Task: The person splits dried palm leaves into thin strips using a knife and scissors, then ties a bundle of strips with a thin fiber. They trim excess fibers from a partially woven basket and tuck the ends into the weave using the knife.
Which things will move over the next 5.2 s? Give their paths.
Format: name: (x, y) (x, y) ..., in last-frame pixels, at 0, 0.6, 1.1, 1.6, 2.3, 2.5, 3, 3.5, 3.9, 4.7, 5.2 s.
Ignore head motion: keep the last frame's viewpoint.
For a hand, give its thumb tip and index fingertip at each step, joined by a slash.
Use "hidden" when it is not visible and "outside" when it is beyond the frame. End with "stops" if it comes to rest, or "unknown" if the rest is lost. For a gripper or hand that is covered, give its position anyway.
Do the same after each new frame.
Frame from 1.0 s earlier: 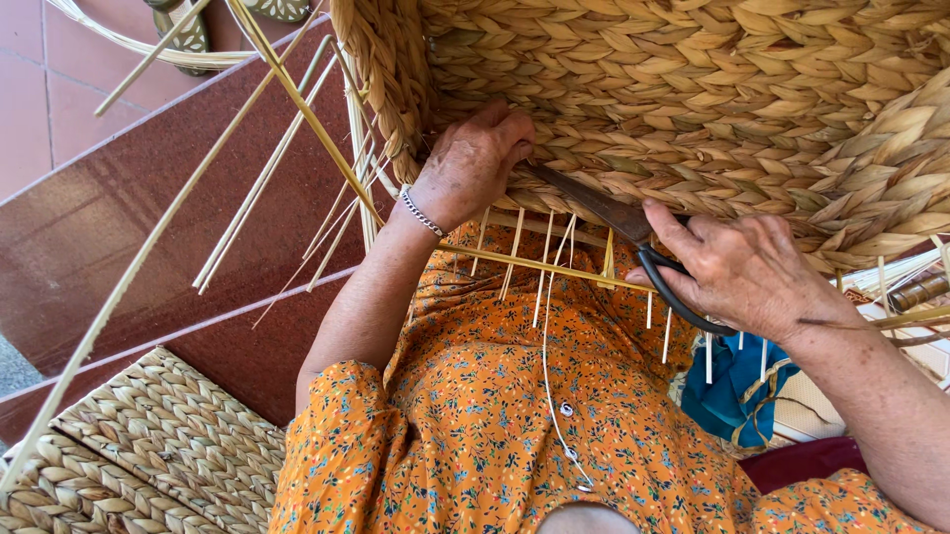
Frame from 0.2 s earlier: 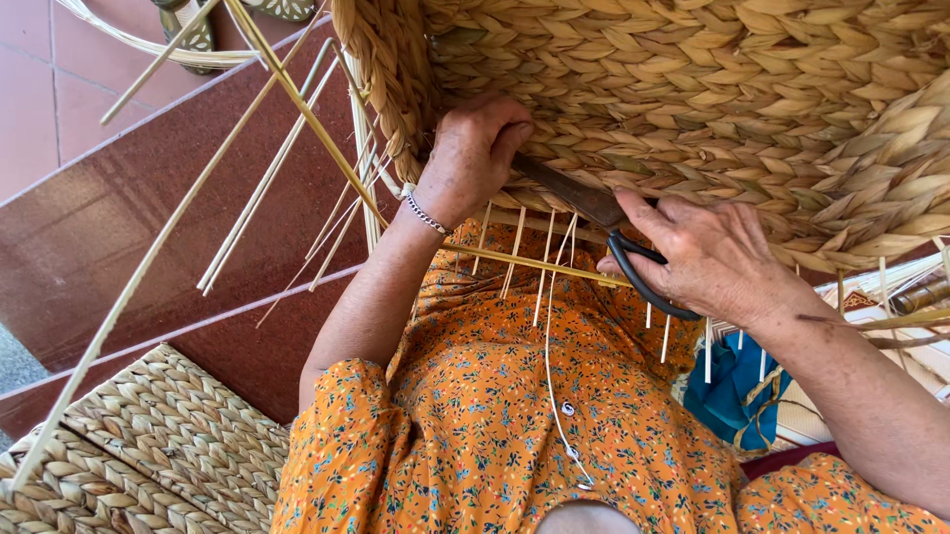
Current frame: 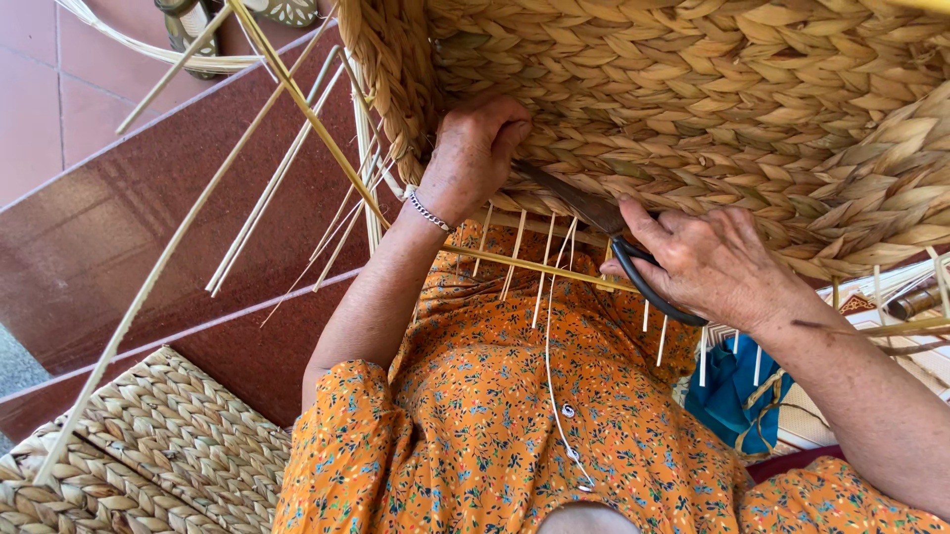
woven rectangular basket: (653, 111) (669, 96) (663, 77) (719, 27) outside outside outside outside outside outside outside
black-handled scissors: (612, 225) (606, 223) (675, 174) (662, 173) (775, 104) outside outside outside outside outside outside
left hand: (524, 128)/(523, 121) (522, 114)/(523, 104) (511, 93)/(520, 78) outside outside outside outside outside outside outside outside
right hand: (612, 272)/(627, 202) (602, 264)/(618, 197) (654, 208)/(673, 161) (640, 219)/(674, 158) (760, 184)/(794, 61) (826, 107)/outside outside outside outside outside outside

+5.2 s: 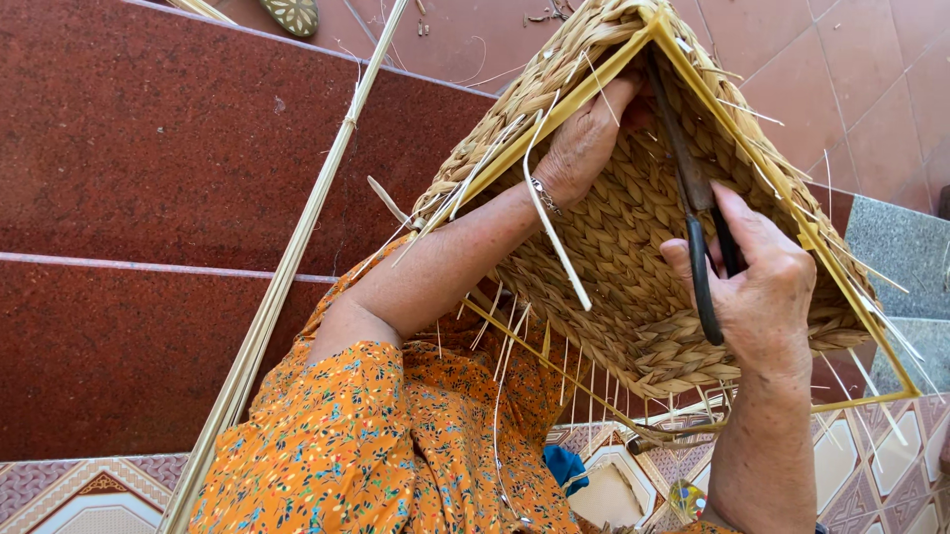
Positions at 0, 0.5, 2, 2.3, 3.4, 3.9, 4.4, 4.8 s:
woven rectangular basket: (650, 223) (648, 222) (561, 242) (542, 237) (539, 248) (526, 263) (530, 251) (523, 252)
black-handled scissors: (695, 199) (694, 184) (690, 437) (653, 434) (537, 479) (553, 496) (573, 501) (587, 491)
left hand: (622, 109)/(635, 75) (619, 110)/(629, 78) (586, 280)/(592, 280) (552, 321)/(555, 318) (528, 376)/(528, 368) (617, 407)/(621, 407) (625, 397)/(619, 392) (620, 400)/(612, 395)
right hand: (662, 240)/(718, 185) (655, 230)/(713, 167) (689, 457)/(674, 434) (656, 463)/(636, 420) (525, 498)/(530, 473) (544, 520)/(540, 483) outside/(554, 477) (601, 514)/(566, 473)

